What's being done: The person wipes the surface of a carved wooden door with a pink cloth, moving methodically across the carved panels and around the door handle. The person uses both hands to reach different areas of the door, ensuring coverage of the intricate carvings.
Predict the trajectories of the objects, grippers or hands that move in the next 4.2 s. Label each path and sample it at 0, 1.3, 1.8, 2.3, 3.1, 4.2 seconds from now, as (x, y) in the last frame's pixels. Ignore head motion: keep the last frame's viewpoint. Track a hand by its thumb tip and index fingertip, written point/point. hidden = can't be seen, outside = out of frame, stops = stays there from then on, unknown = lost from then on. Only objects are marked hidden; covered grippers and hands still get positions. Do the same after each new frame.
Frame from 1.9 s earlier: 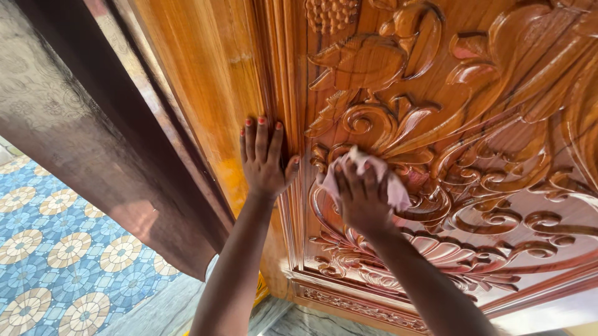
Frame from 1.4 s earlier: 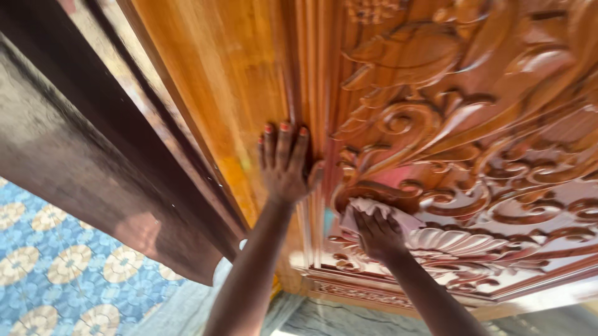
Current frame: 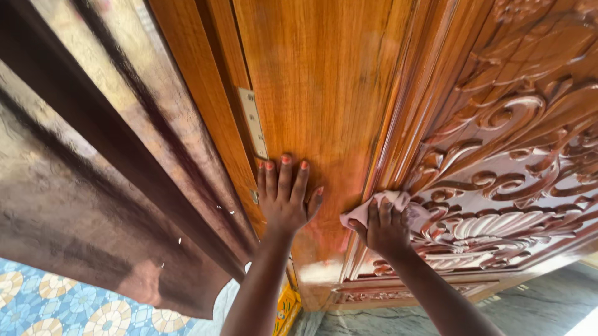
pink cloth: (385, 211) (316, 227) (380, 167) (381, 196) (434, 145) (486, 186)
left hand: (318, 188)/(303, 161) (274, 249)/(261, 223) (319, 229)/(307, 199) (347, 218)/(330, 177) (351, 221)/(337, 179) (343, 211)/(331, 175)
right hand: (353, 223)/(375, 201) (291, 246)/(289, 222) (344, 187)/(360, 151) (346, 217)/(366, 184) (389, 163)/(420, 127) (453, 204)/(485, 183)

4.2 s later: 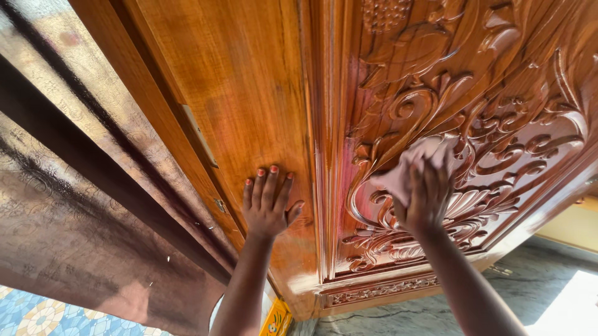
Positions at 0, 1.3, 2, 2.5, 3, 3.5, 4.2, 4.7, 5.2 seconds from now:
pink cloth: (418, 168) (434, 163) (519, 113) (479, 149) (506, 174) (543, 119) (572, 154) outside (586, 133)
left hand: (301, 203)/(288, 172) (397, 170)/(375, 133) (461, 169)/(450, 124) (474, 160)/(459, 114) (472, 155)/(455, 115) (504, 150)/(493, 115) (582, 135)/(582, 103) (569, 127)/(584, 99) (561, 124)/(576, 98)
right hand: (395, 187)/(415, 165) (422, 176)/(425, 154) (481, 146)/(514, 98) (452, 155)/(476, 129) (482, 179)/(511, 155) (503, 130)/(540, 96) (553, 158)/(566, 138) outside (556, 139)/(596, 113)

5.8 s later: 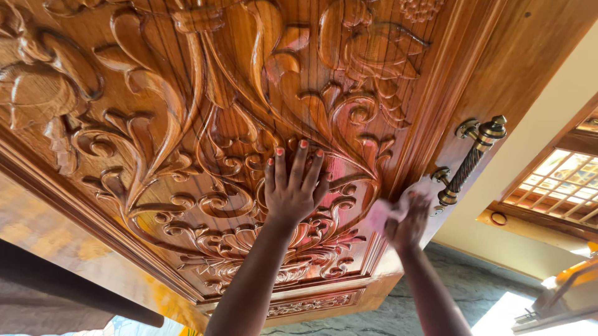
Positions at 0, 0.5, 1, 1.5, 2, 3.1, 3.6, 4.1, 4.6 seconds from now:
pink cloth: (402, 209) (414, 170) (395, 219) (374, 180) (357, 223) (322, 218) (293, 234) (250, 220) (249, 246)
left hand: (325, 173)/(320, 150) (327, 172)/(321, 148) (328, 171)/(323, 146) (319, 182)/(315, 157) (289, 215)/(277, 193) (273, 221)/(248, 202) (242, 243)/(220, 225) (142, 243)/(118, 228) (140, 244)/(122, 229)
right hand: (398, 211)/(414, 191) (400, 171)/(425, 148) (380, 220)/(401, 203) (361, 187)/(378, 164) (340, 231)/(352, 212) (301, 231)/(306, 209) (275, 245)/(271, 226) (232, 225)/(243, 203) (235, 258)/(237, 239)

